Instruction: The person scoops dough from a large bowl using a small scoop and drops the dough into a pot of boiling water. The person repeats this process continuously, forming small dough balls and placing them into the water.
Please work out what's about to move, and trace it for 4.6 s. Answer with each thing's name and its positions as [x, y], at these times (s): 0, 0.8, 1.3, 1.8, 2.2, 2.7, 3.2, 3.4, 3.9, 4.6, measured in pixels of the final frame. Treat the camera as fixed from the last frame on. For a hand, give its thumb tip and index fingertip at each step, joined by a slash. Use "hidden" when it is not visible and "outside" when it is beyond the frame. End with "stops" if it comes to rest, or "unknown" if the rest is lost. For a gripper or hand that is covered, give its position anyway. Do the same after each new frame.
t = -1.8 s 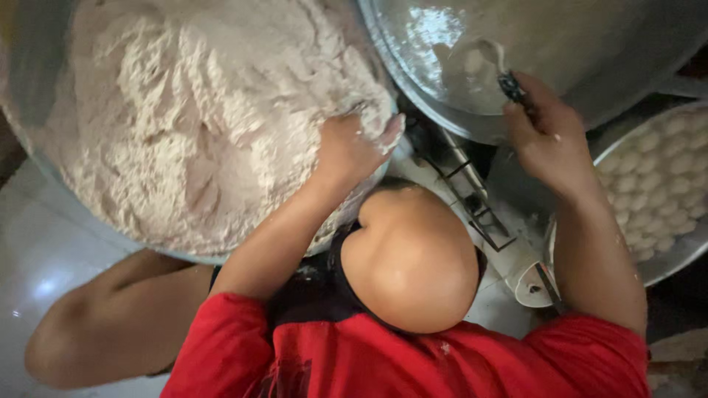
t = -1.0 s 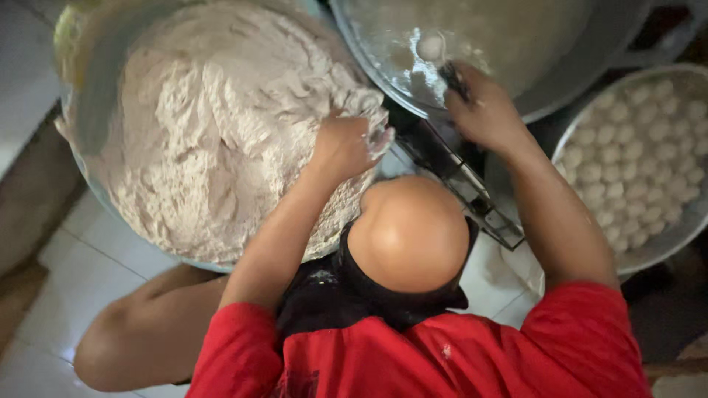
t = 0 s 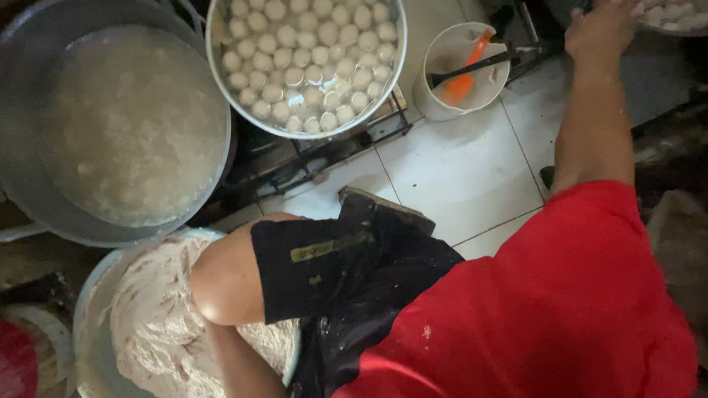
small white scoop with black handle: [398, 83] [648, 68] [676, 73] [676, 93] [694, 70] [670, 46] [631, 101] [557, 101] [414, 101] [226, 101]
wooden-handled ladle: [611, 52] [627, 55] [696, 63] [647, 72] [664, 53] [690, 33] [622, 98] hidden hidden hidden
left hand: [214, 262]/[209, 265] [219, 270]/[212, 274] [220, 271]/[205, 270] [232, 280]/[213, 279] [234, 283]/[214, 275] [237, 293]/[217, 285] [224, 283]/[208, 278] [198, 308]/[185, 313] outside [130, 286]/[114, 304]

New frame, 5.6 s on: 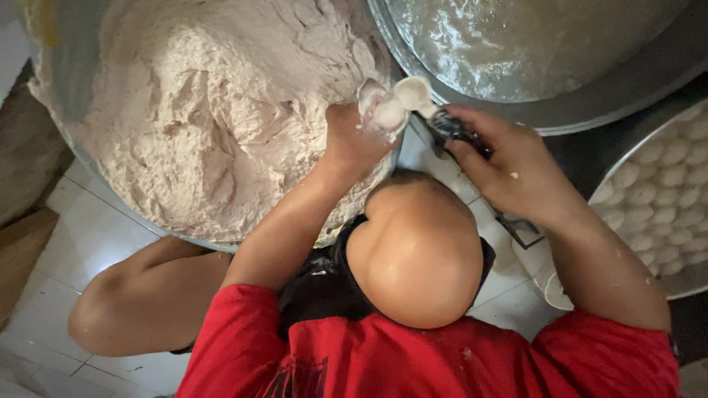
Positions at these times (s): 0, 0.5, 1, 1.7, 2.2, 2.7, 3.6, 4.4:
small white scoop with black handle: [431, 113] [478, 79] [409, 123] [468, 96] [423, 128] [562, 23] [469, 74] [440, 103]
left hand: [408, 110]/[388, 100] [395, 110]/[372, 104] [399, 117]/[383, 104] [398, 105]/[380, 107] [384, 106]/[362, 95] [384, 109]/[363, 107] [395, 107]/[377, 103] [397, 107]/[377, 107]
right hand: [455, 147]/[450, 109] [495, 118]/[497, 78] [437, 153]/[424, 114] [490, 131]/[484, 90] [453, 153]/[436, 121] [558, 61]/[564, 35] [484, 110]/[483, 70] [455, 137]/[450, 100]

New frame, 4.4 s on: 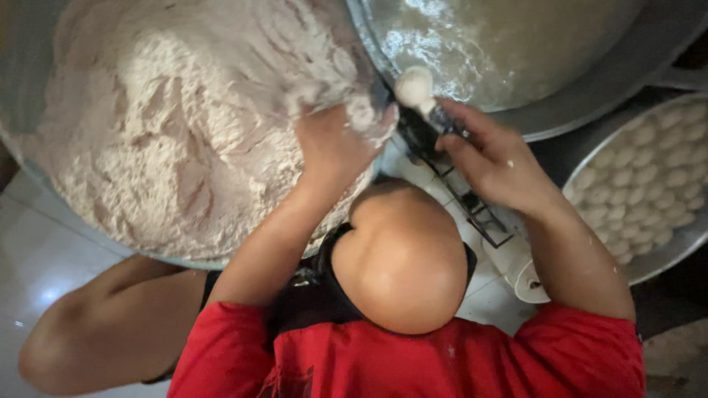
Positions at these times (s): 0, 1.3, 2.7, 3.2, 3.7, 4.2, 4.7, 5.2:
small white scoop with black handle: [433, 111] [471, 76] [436, 91] [395, 129] [472, 62] [404, 121] [458, 77] [410, 113]
left hand: [390, 114]/[369, 112] [387, 107]/[373, 109] [375, 111]/[361, 102] [383, 112]/[364, 101] [376, 102]/[364, 106] [381, 115]/[359, 110] [382, 106]/[364, 106] [380, 117]/[363, 117]
right hand: [447, 144]/[442, 108] [473, 115]/[475, 84] [462, 123]/[456, 101] [424, 157]/[411, 125] [483, 100]/[477, 63] [432, 148]/[414, 118] [474, 113]/[468, 80] [434, 139]/[422, 102]

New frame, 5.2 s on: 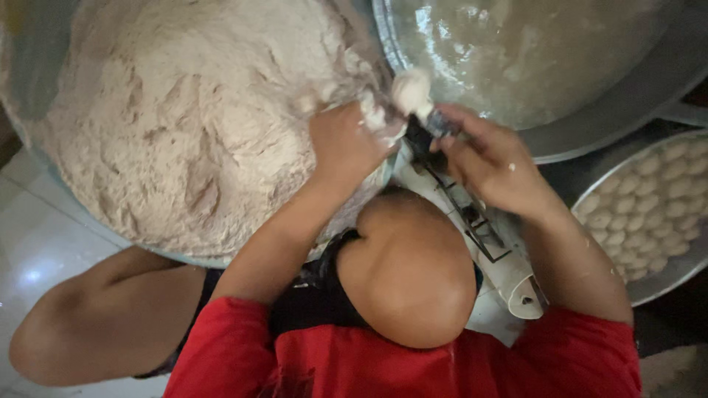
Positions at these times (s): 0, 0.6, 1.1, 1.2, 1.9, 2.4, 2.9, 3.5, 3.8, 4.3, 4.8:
small white scoop with black handle: [429, 115] [427, 115] [433, 100] [475, 32] [423, 85] [430, 65] [409, 99] [454, 10] [424, 81] [444, 59] [434, 92]
left hand: [399, 117]/[382, 115] [397, 114]/[381, 106] [340, 82]/[308, 80] [303, 59]/[263, 64] [385, 87]/[370, 86] [392, 98]/[372, 93] [385, 98]/[367, 85] [401, 100]/[381, 99] [384, 89]/[371, 79] [394, 101]/[380, 100] [387, 102]/[371, 98]
right hand: [452, 143]/[442, 106] [450, 150]/[444, 116] [456, 120]/[443, 96] [482, 69]/[478, 37] [456, 111]/[451, 88] [450, 105]/[445, 73] [437, 131]/[430, 94] [476, 47]/[474, 1] [450, 109]/[445, 71] [463, 99]/[455, 61] [469, 123]/[459, 94]

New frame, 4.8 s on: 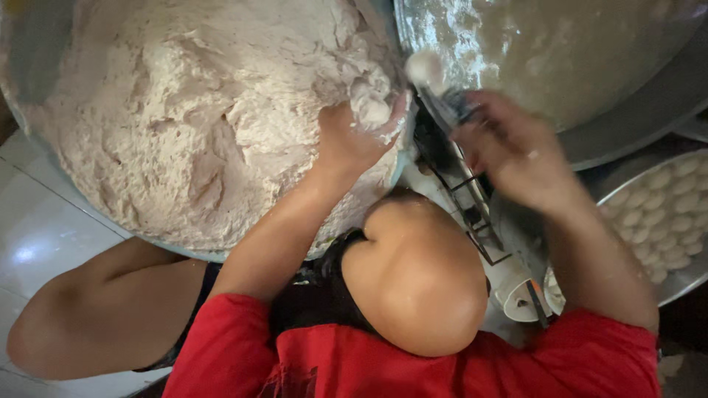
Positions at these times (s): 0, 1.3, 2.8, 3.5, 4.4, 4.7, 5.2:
small white scoop with black handle: [447, 97] [421, 140] [469, 109] [437, 140] [447, 139] [434, 160] [531, 114]
left hand: [400, 105]/[384, 101] [412, 126]/[398, 108] [420, 119]/[401, 109] [422, 132]/[412, 117] [421, 132]/[410, 123] [415, 134]/[402, 128] [416, 134]/[402, 133]
right hand: [481, 129]/[471, 101] [443, 166]/[434, 139] [480, 143]/[475, 115] [456, 176]/[448, 133] [471, 174]/[466, 138] [457, 186]/[443, 153] [526, 149]/[524, 119]

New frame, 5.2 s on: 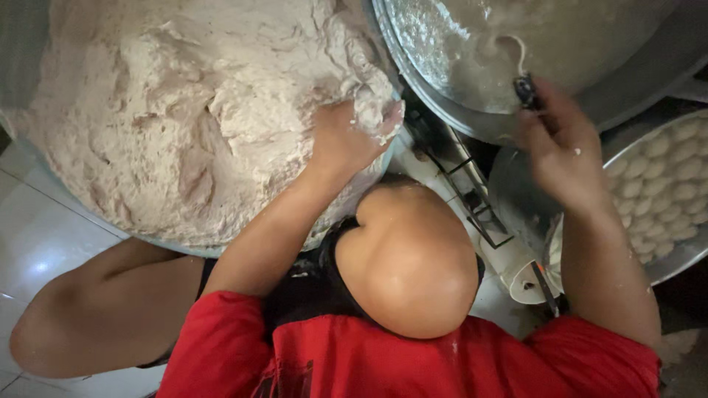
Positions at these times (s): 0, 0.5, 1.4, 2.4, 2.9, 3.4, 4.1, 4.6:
small white scoop with black handle: [522, 80] [412, 136] outside [499, 29] [409, 110] [512, 14] [463, 47] [445, 77]
left hand: [400, 109]/[386, 109] [398, 122]/[388, 108] [377, 91]/[365, 85] [398, 80]/[376, 81] [399, 95]/[381, 83] [392, 85]/[377, 85] [399, 98]/[374, 97] [387, 92]/[372, 86]
right hand: [517, 117]/[515, 86] [435, 161]/[419, 133] [545, 42]/[551, 11] [506, 66]/[503, 34] [437, 137]/[418, 109] [515, 54]/[507, 23] [481, 84]/[476, 48] [474, 109]/[463, 78]

